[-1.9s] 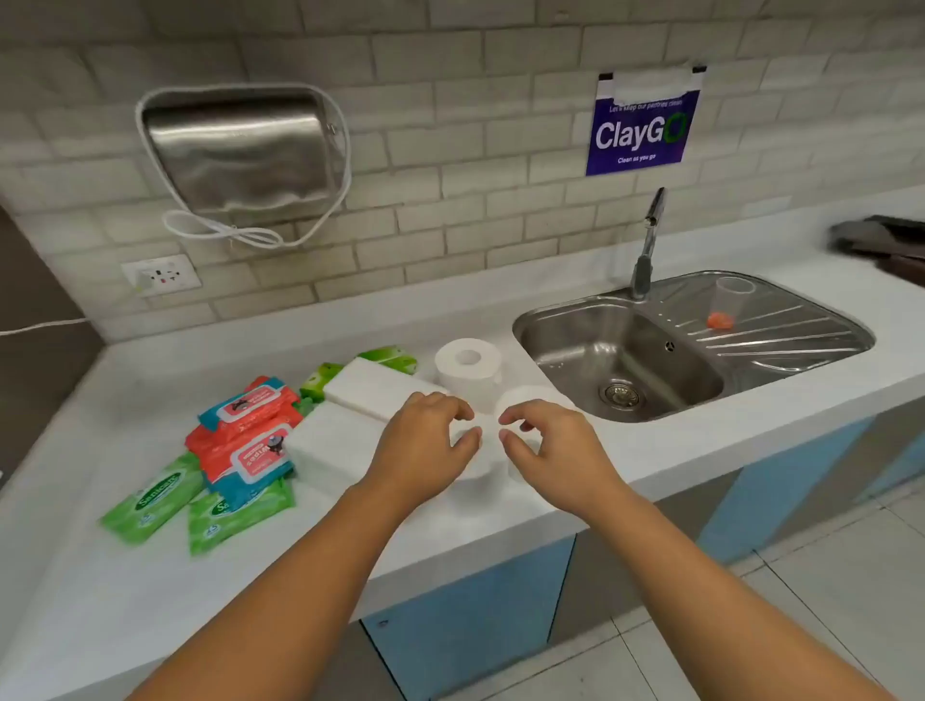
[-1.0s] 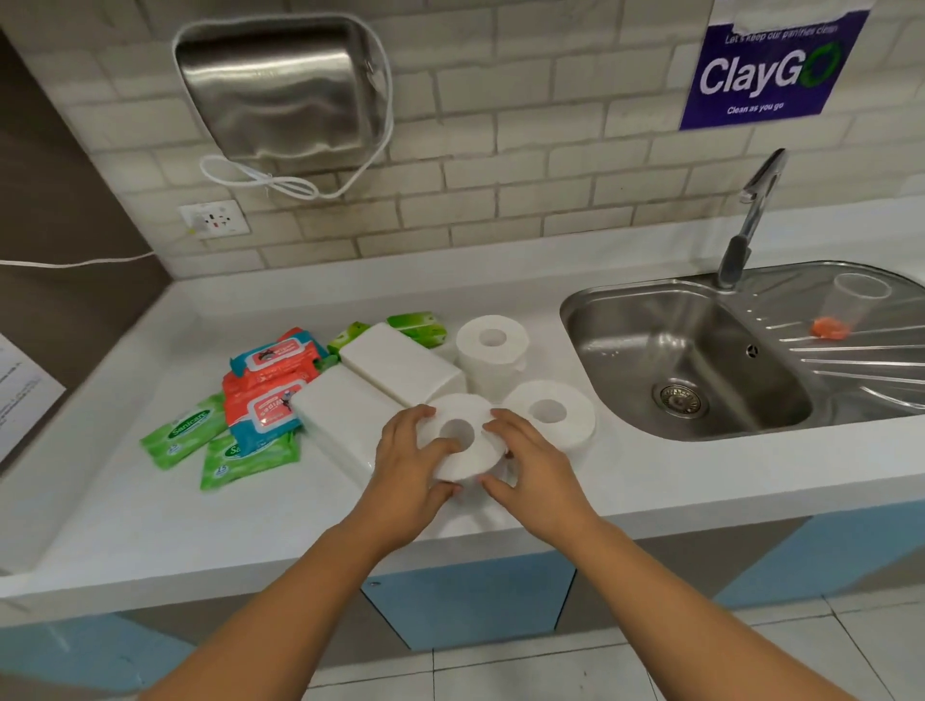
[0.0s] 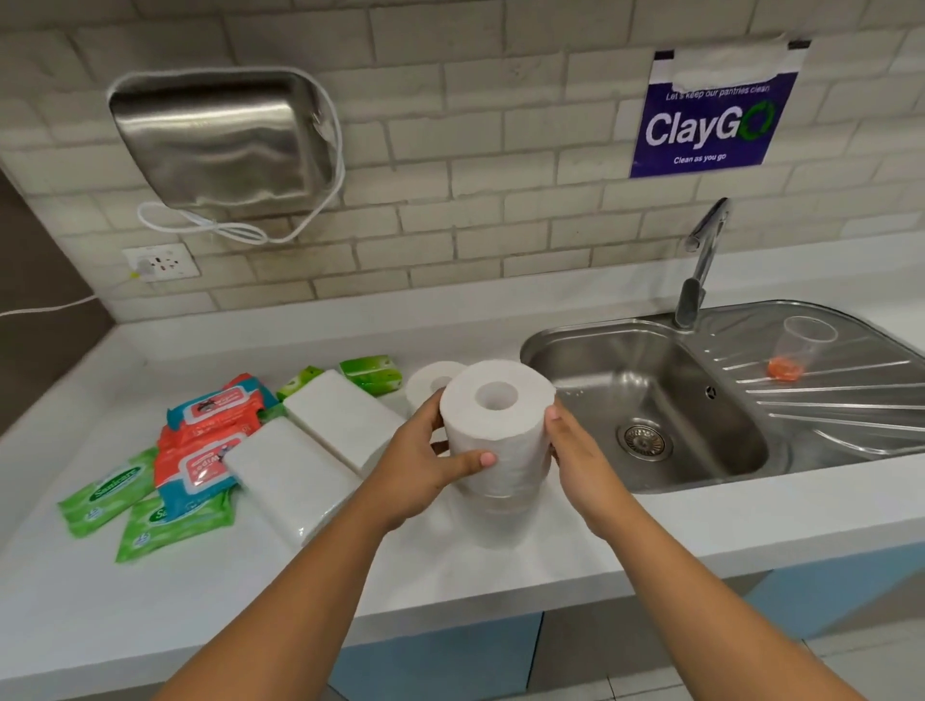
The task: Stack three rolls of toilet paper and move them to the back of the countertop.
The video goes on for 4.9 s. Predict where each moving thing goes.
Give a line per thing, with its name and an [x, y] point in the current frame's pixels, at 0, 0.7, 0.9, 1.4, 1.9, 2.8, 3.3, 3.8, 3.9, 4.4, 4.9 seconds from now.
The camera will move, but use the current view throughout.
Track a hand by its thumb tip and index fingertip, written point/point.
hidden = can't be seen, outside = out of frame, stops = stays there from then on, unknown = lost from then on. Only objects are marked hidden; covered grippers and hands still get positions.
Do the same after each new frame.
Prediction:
white toilet paper roll: [432, 387] [432, 387] [432, 387] [432, 387] [432, 387] [445, 393] [458, 287] [509, 282] [509, 293] [518, 342] [515, 347]
left hand: [499, 454]/[471, 382] [445, 424]/[458, 417] [451, 426]/[462, 416] [465, 408]/[482, 401] [431, 354]/[427, 350] [444, 373]/[428, 375] [454, 261]/[439, 241] [528, 342]/[478, 238] [531, 344]/[471, 254] [557, 385]/[478, 311] [556, 397]/[471, 314]
right hand: [544, 405]/[524, 390] [553, 444]/[531, 440] [548, 426]/[520, 425] [554, 396]/[519, 401] [518, 321]/[507, 327] [448, 371]/[449, 360] [460, 267]/[463, 267] [507, 238]/[508, 247] [524, 228]/[517, 253] [555, 313]/[532, 315] [554, 321]/[525, 321]

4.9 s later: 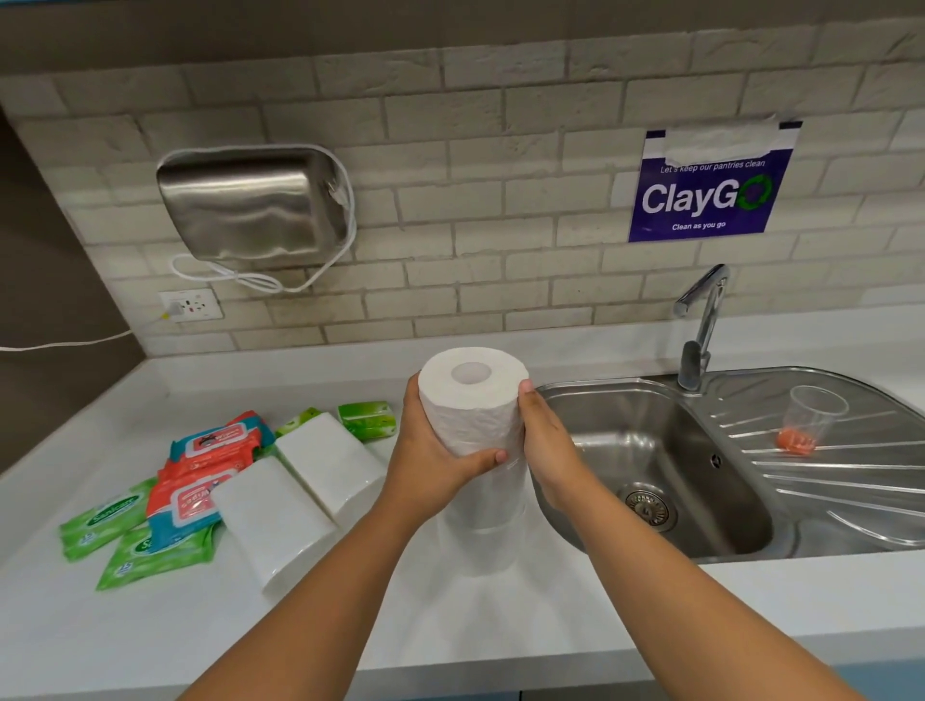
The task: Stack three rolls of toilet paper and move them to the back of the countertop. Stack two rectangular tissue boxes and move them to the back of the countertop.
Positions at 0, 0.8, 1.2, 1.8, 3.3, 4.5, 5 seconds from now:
white toilet paper roll: [486, 493] [481, 491] [466, 478] [450, 429] [441, 350] [441, 337] [441, 337]
white toilet paper roll: [483, 548] [480, 547] [469, 531] [454, 484] [448, 393] [447, 380] [447, 380]
white toilet paper roll: [474, 403] [476, 406] [457, 393] [441, 352] [436, 290] stops
white rectangular tissue pack: [273, 523] [273, 523] [273, 523] [273, 523] [273, 523] [273, 523] [257, 509]
left hand: [515, 456]/[441, 369] [432, 448]/[455, 454] [421, 432]/[439, 438] [410, 381]/[430, 392] [419, 321]/[430, 333] [347, 391]/[354, 390] [274, 522]/[259, 499]
right hand: [519, 380]/[498, 378] [527, 445]/[492, 453] [496, 428]/[476, 435] [472, 376]/[461, 391] [452, 318]/[448, 336] [377, 410]/[376, 417] [305, 526]/[315, 511]

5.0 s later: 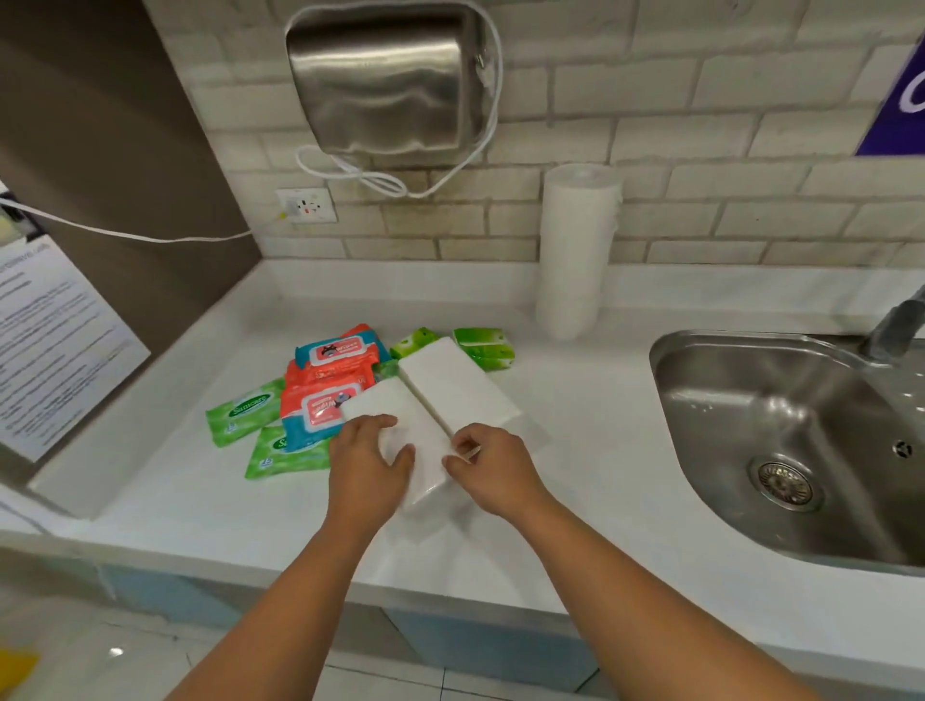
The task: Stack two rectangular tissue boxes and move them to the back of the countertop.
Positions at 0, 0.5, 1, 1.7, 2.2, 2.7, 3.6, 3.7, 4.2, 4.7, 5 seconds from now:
white rectangular tissue pack: [408, 441] [398, 441] [371, 417] [440, 327] [449, 296] [451, 343] [526, 372] [544, 378] [591, 360] [590, 345] [590, 345]
white rectangular tissue pack: [461, 387] [461, 387] [461, 387] [461, 387] [461, 387] [461, 387] [537, 470] [549, 479] [580, 459] [583, 439] [583, 439]
left hand: [410, 448]/[393, 422] [396, 462]/[383, 461] [360, 443]/[335, 413] [393, 349]/[408, 335] [417, 292]/[439, 308] [449, 322]/[449, 331] [518, 339]/[514, 366] [535, 346]/[532, 375] [583, 325]/[582, 354] [533, 302]/[530, 326] [458, 307]/[445, 294]
right hand: [444, 459]/[451, 444] [393, 488]/[421, 457] [367, 455]/[392, 418] [446, 335]/[437, 349] [462, 318]/[479, 258] [470, 318]/[468, 332] [547, 356]/[525, 380] [564, 361]/[542, 385] [606, 340]/[584, 360] [588, 285]/[613, 257] [462, 285]/[467, 265]

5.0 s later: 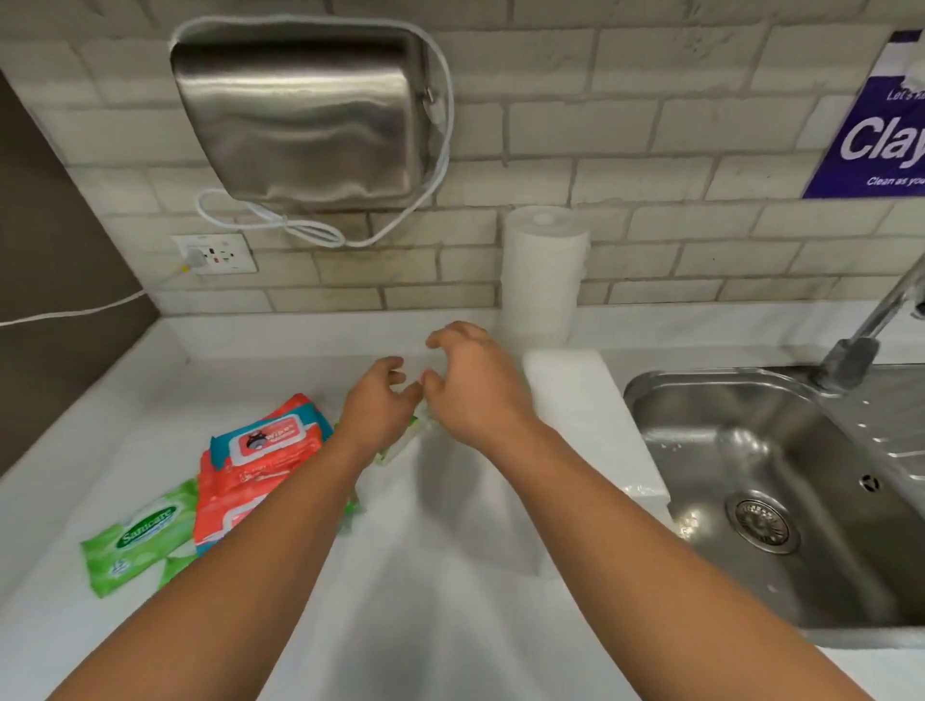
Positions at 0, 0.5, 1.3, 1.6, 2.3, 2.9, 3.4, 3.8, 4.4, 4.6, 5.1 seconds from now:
white rectangular tissue pack: [596, 426] [596, 426] [596, 426] [596, 426] [596, 426] [596, 426] [586, 443] [525, 431] [458, 381] [458, 362] [464, 329]
white rectangular tissue pack: [556, 542] [556, 542] [556, 542] [556, 542] [556, 542] [569, 547] [580, 551] [523, 537] [460, 485] [460, 465] [463, 425]
small green tissue pack: [377, 424] [389, 429] [385, 441] [355, 545] [296, 633] [323, 640] stops
small green tissue pack: [460, 405] [466, 398] [445, 466] [424, 512] [372, 595] [382, 593] stops
left hand: [419, 381]/[400, 363] [381, 429]/[373, 385] [380, 447]/[370, 404] [352, 552]/[341, 492] [299, 642]/[250, 598] [500, 494]/[493, 482] [546, 493]/[596, 502] [483, 476]/[530, 486] [415, 410]/[448, 421] [424, 389]/[453, 406] [434, 350]/[465, 366]
right hand: [430, 368]/[432, 339] [431, 417]/[440, 396] [436, 502]/[432, 487] [432, 550]/[418, 539] [390, 625]/[363, 606] [562, 507]/[550, 490] [652, 489]/[620, 496] [575, 470]/[539, 481] [489, 421]/[463, 429] [484, 399]/[459, 410] [486, 361]/[463, 375]

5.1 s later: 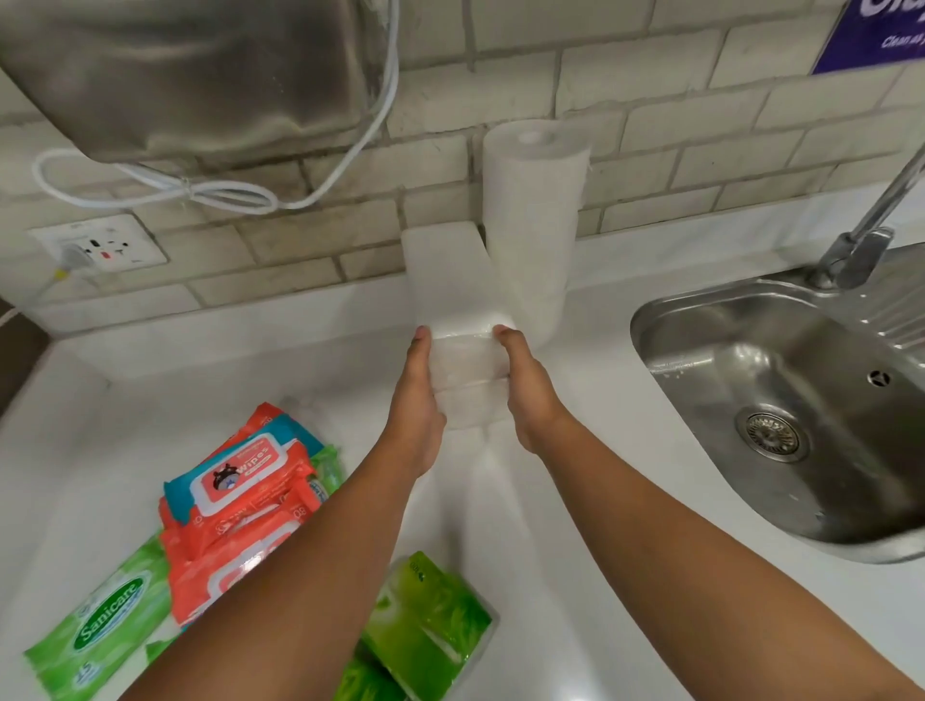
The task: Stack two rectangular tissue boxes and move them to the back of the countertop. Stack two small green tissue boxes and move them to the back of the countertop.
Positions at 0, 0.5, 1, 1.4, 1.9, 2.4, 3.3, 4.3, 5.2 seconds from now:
white rectangular tissue pack: [471, 405] [471, 387] [467, 385] [472, 379] stops
small green tissue pack: [364, 679] [364, 679] [364, 679] [364, 679] [344, 686] [344, 700] [439, 584] [424, 545] [390, 413]
small green tissue pack: [428, 624] [428, 624] [428, 624] [428, 624] [411, 654] [418, 619] [490, 645] [459, 598] [410, 454]
left hand: [429, 328]/[466, 339] [433, 303]/[459, 315] [431, 332]/[425, 340] [421, 465]/[411, 445] [352, 696]/[306, 656] outside/[239, 698] [419, 587]/[383, 575] [441, 618]/[410, 554] [390, 463]/[378, 424]
right hand: [494, 330]/[467, 351] [490, 309]/[468, 326] [488, 369]/[513, 366] [462, 499]/[462, 481] [412, 669]/[392, 605] [443, 660]/[415, 607] [507, 647]/[479, 563] [488, 589]/[462, 548] [414, 461]/[402, 421]

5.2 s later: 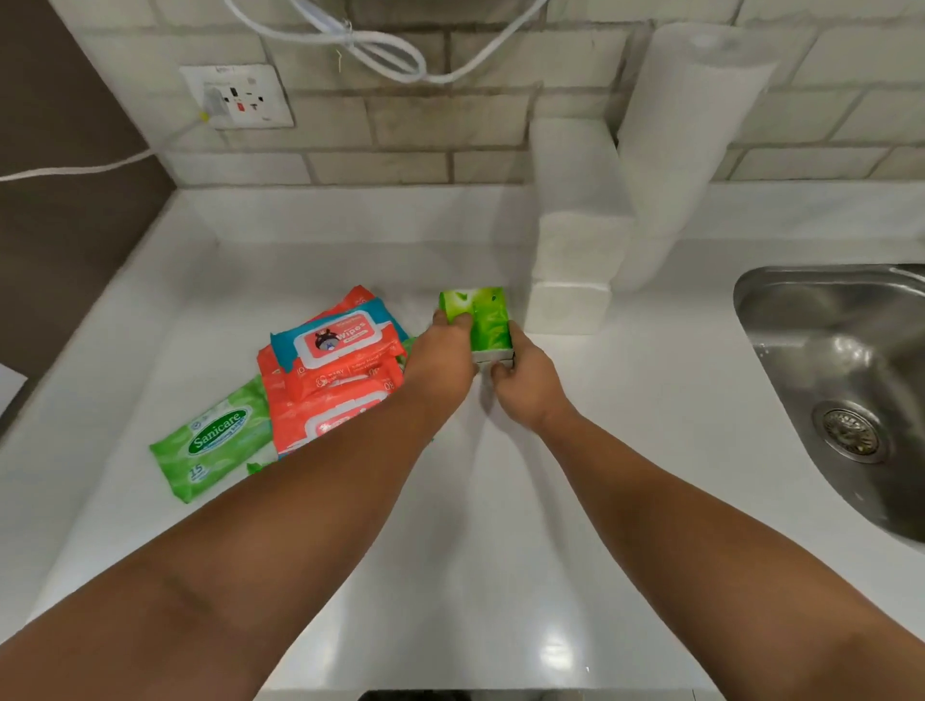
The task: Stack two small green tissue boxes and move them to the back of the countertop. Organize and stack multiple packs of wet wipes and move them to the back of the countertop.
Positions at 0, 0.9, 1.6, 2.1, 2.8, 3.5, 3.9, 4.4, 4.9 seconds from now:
small green tissue pack: [477, 319] [482, 248] [484, 237] stops
small green tissue pack: [490, 361] [479, 280] [488, 270] stops
red and teal wet wipes pack: [335, 413] [335, 413] [335, 413] [335, 413] [354, 429] [359, 441] [426, 453] [514, 423] [533, 450]
left hand: [470, 365]/[464, 327] [477, 281]/[470, 244] [470, 245]/[473, 235] [460, 259]/[449, 233] [355, 411]/[348, 375] [367, 467]/[340, 395] [422, 482]/[413, 429] [495, 421]/[454, 400] [515, 433]/[505, 420]
right hand: [497, 366]/[490, 327] [479, 266]/[490, 264] [469, 257]/[495, 253] [469, 286]/[493, 276] [374, 425]/[393, 392] [400, 435]/[402, 430] [449, 461]/[437, 429] [556, 429]/[544, 419] [593, 437]/[567, 443]

